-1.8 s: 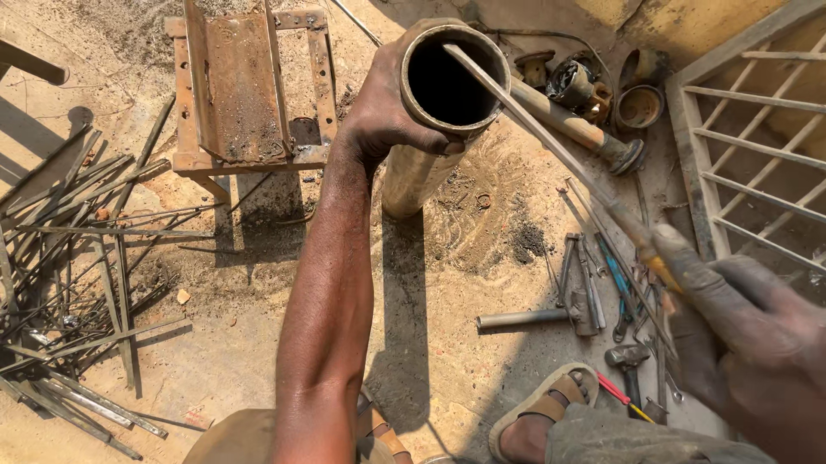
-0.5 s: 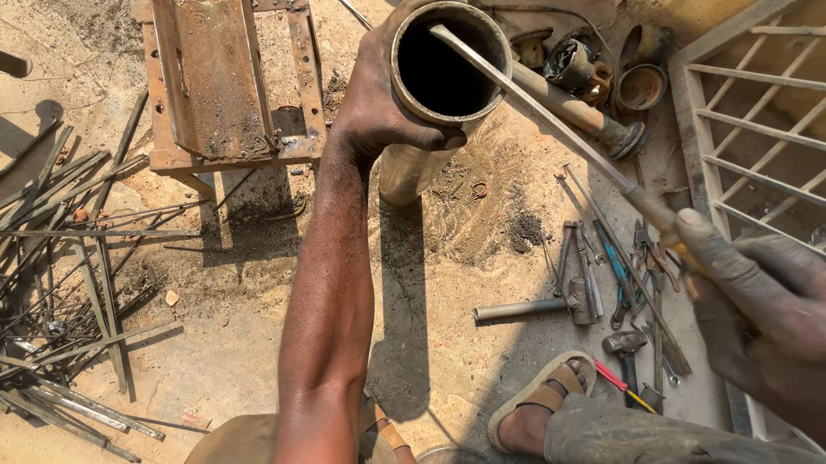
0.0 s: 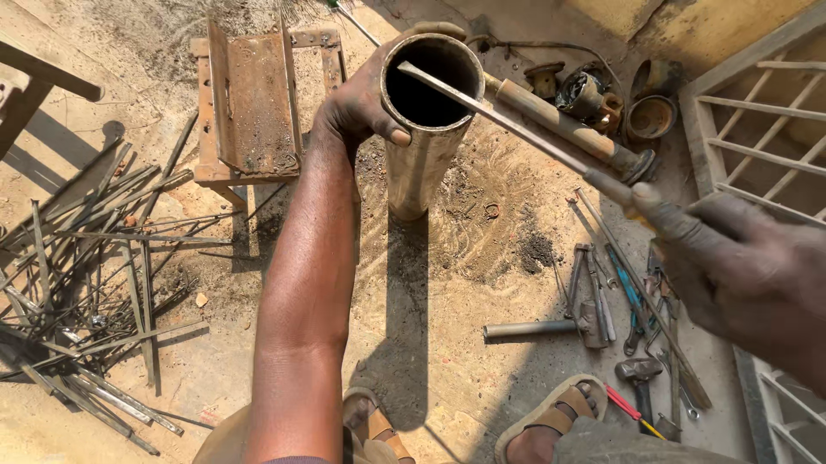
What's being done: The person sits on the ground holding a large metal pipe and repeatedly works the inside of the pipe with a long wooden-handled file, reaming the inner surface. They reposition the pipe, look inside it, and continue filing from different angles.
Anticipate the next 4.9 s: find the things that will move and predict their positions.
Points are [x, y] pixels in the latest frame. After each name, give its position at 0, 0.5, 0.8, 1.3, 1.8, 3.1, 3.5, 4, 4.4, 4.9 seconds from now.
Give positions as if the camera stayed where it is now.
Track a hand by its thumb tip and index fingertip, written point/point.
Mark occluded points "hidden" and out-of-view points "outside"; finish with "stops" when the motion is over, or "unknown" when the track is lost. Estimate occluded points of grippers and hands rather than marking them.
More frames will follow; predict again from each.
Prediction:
large metal pipe: [421, 139] [431, 149] [444, 144] [434, 129] [431, 129] [424, 131] [424, 145] [425, 156] [418, 145] [415, 145]
long screwdriver-like file with yellow-brown handle: [587, 174] [564, 203] [603, 202] [620, 148] [559, 191] [580, 157] outside [562, 215] [660, 195] [793, 249]
left hand: [412, 151]/[450, 42] [468, 132]/[422, 34] [459, 157]/[467, 50] [408, 151]/[466, 42] [473, 121]/[390, 51] [376, 146]/[438, 55] [425, 110]/[362, 5] [449, 51]/[418, 16] [421, 45]/[406, 34] [476, 269]/[468, 242]
right hand: [662, 249]/[646, 193] [625, 313]/[627, 246] [676, 293]/[670, 231] [693, 210]/[673, 167] [627, 296]/[612, 211] [661, 221]/[645, 178] [808, 158]/[823, 132] [558, 277]/[563, 236] [675, 278]/[683, 226] outside/[769, 252]

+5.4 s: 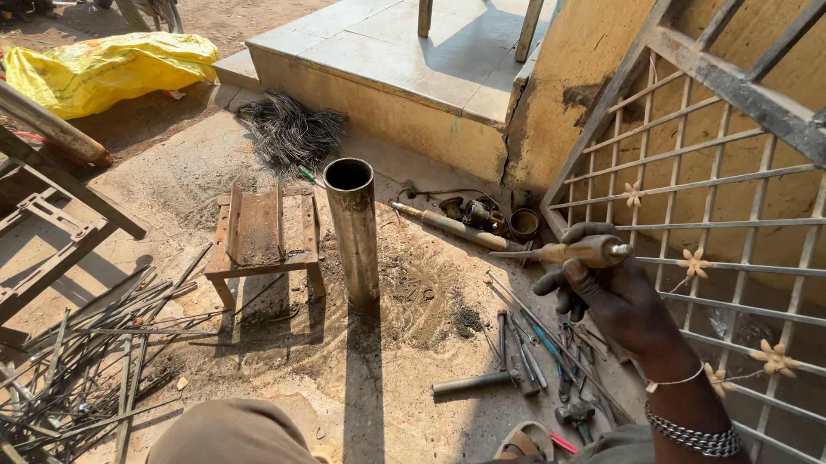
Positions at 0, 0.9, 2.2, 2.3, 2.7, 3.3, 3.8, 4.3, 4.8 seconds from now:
large metal pipe: [355, 235] [355, 235] [374, 291] [375, 289] [377, 289] [376, 286] [378, 276] [385, 280] [386, 280]
long screwdriver-like file with yellow-brown handle: [555, 253] [471, 249] [459, 320] [464, 323] [482, 319] [501, 312] [494, 303] [490, 309] [496, 305]
left hand: outside [300, 192]/[287, 188] [411, 352]/[376, 286] [410, 350]/[379, 286] [422, 333]/[393, 281] [421, 312]/[404, 273] [421, 301]/[393, 262] [427, 309]/[400, 269] [429, 304]/[404, 264]
right hand: [574, 258]/[569, 236] [472, 246]/[471, 244] [430, 338]/[431, 305] [434, 342]/[434, 308] [452, 334]/[453, 303] [464, 321]/[474, 294] [457, 315]/[467, 288] [456, 319]/[461, 292] [456, 311]/[467, 286]

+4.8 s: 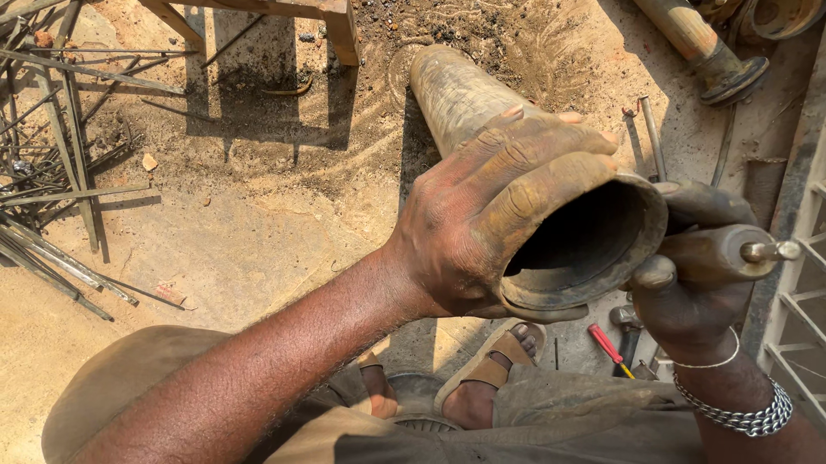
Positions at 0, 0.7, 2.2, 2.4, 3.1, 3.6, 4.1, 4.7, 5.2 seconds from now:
large metal pipe: [516, 168] [541, 142] [521, 130] [509, 100] outside [519, 44] [459, 197] [466, 150] [512, 154]
long screwdriver-like file with yellow-brown handle: [707, 254] [720, 200] [641, 205] [599, 227] [625, 209] [649, 192] stops
left hand: [597, 262]/[593, 160] [612, 253]/[610, 81] [561, 240]/[577, 60] [542, 197]/outside [515, 28]/outside [453, 16]/outside [450, 132]/[472, 142] [464, 157]/[474, 125] [439, 110]/[480, 104]
right hand: [630, 259]/[668, 185] [676, 209]/[689, 138] [570, 215]/[591, 177] [548, 236]/[554, 224] [578, 131]/[598, 74] [663, 26]/[558, 7] [499, 187]/[463, 176] [481, 254]/[508, 155] [538, 200]/[552, 103]

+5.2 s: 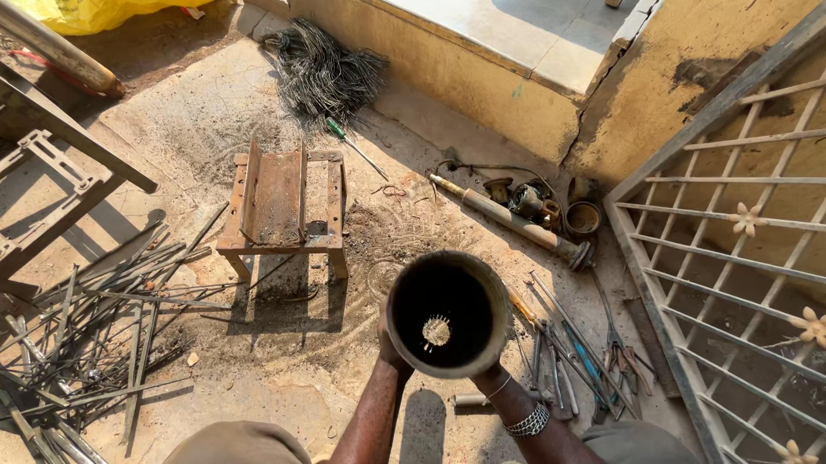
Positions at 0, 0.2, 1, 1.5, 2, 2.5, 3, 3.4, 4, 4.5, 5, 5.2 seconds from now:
large metal pipe: [445, 316] [461, 345] [440, 312] [429, 259] [420, 237] [409, 239] [394, 235] [398, 226] [439, 222] [430, 238] [429, 320] [437, 327]
long screwdriver-like file with yellow-brown handle: [542, 330] [542, 330] [542, 330] [542, 330] [542, 330] [542, 330] [538, 330] [551, 259] [802, 361] [717, 366] [407, 407] [445, 374]
left hand: [395, 294]/[420, 290] [414, 296]/[435, 298] [393, 293]/[403, 276] [466, 273]/[407, 207] [434, 220]/[431, 157] [438, 204]/[400, 155] [415, 201]/[391, 144] [429, 165]/[375, 127] [477, 196]/[460, 122] [390, 231]/[436, 236] [404, 328]/[451, 308] [417, 346]/[464, 328]
right hand: [458, 332]/[456, 282] [446, 331]/[445, 285] [485, 278]/[458, 276] [503, 337]/[520, 316] [523, 344]/[527, 320] [520, 338]/[521, 320] [516, 328]/[516, 318] [528, 261]/[533, 254] [757, 262]/[673, 229] [784, 302]/[705, 234] [485, 358]/[492, 310] [492, 372]/[493, 333]

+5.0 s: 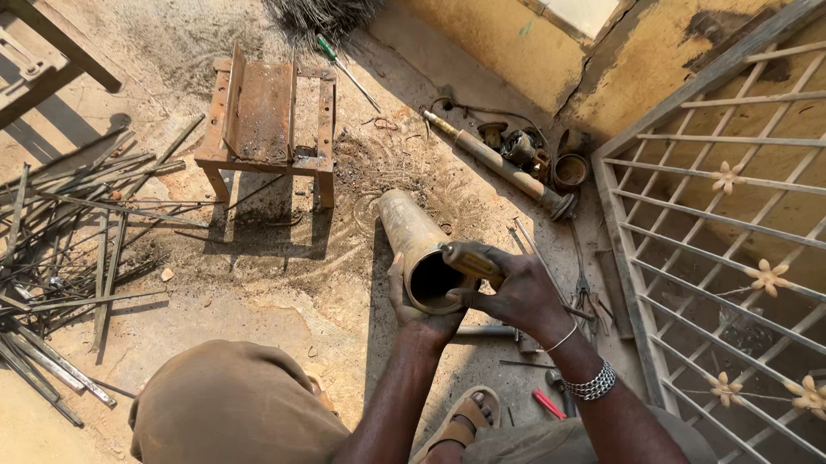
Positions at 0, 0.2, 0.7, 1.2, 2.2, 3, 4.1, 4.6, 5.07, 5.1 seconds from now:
large metal pipe: [418, 251] [425, 259] [434, 264] [396, 190] [423, 203] [432, 203] [430, 203] [430, 197] [432, 208] [433, 208]
long screwdriver-like file with yellow-brown handle: [465, 262] [475, 281] [493, 340] [467, 175] [553, 189] [562, 216] [477, 174] [502, 176] [501, 185] [522, 187]
left hand: [392, 257]/[440, 242] [405, 274]/[450, 262] [441, 300]/[461, 298] [367, 165]/[403, 163] [400, 201]/[443, 195] [412, 197]/[453, 193] [410, 191]/[452, 187] [409, 196]/[444, 188] [405, 203]/[443, 196] [405, 203]/[442, 195]
right hand: [475, 285]/[487, 240] [476, 302]/[481, 267] [469, 326]/[483, 297] [437, 193]/[440, 197] [650, 253]/[555, 227] [705, 289]/[586, 249] [608, 233]/[546, 211] [636, 223]/[563, 211] [646, 223]/[560, 213] [660, 219]/[565, 215]

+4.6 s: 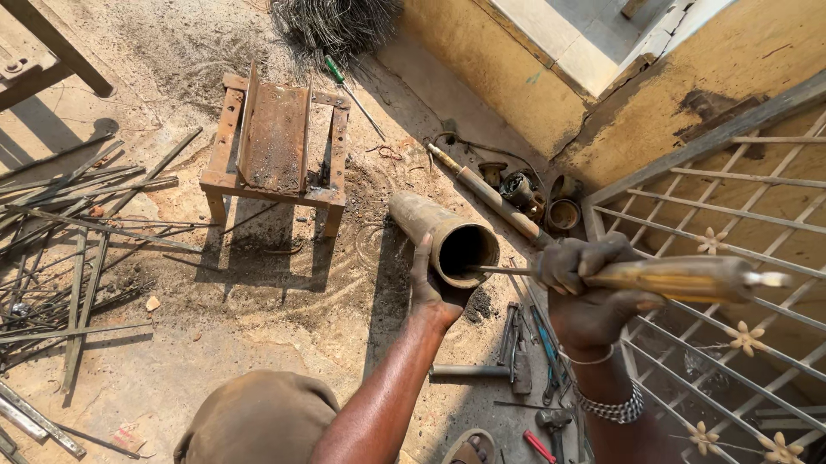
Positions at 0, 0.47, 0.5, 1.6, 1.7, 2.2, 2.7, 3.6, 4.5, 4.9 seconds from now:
large metal pipe: [441, 237] [440, 246] [442, 248] [443, 236] [443, 237] [444, 240] [455, 241] [457, 239] [477, 263] [480, 260]
long screwdriver-like file with yellow-brown handle: [587, 275] [577, 278] [594, 279] [604, 248] [561, 243] [570, 269] [534, 249] [603, 264] [674, 332] [593, 293]
left hand: [423, 237]/[454, 228] [415, 241]/[450, 234] [415, 241]/[450, 234] [420, 237]/[457, 228] [416, 242]/[457, 232] [417, 233]/[452, 226] [437, 229]/[477, 227] [433, 226]/[457, 224] [458, 261]/[493, 258] [463, 257]/[499, 256]
right hand: [678, 309]/[597, 282] [681, 306]/[591, 281] [691, 302]/[596, 283] [645, 267]/[569, 247] [639, 269]/[563, 246] [658, 286]/[575, 257] [599, 267]/[540, 250] [685, 296]/[593, 262] [725, 358]/[628, 320] [683, 320]/[603, 294]

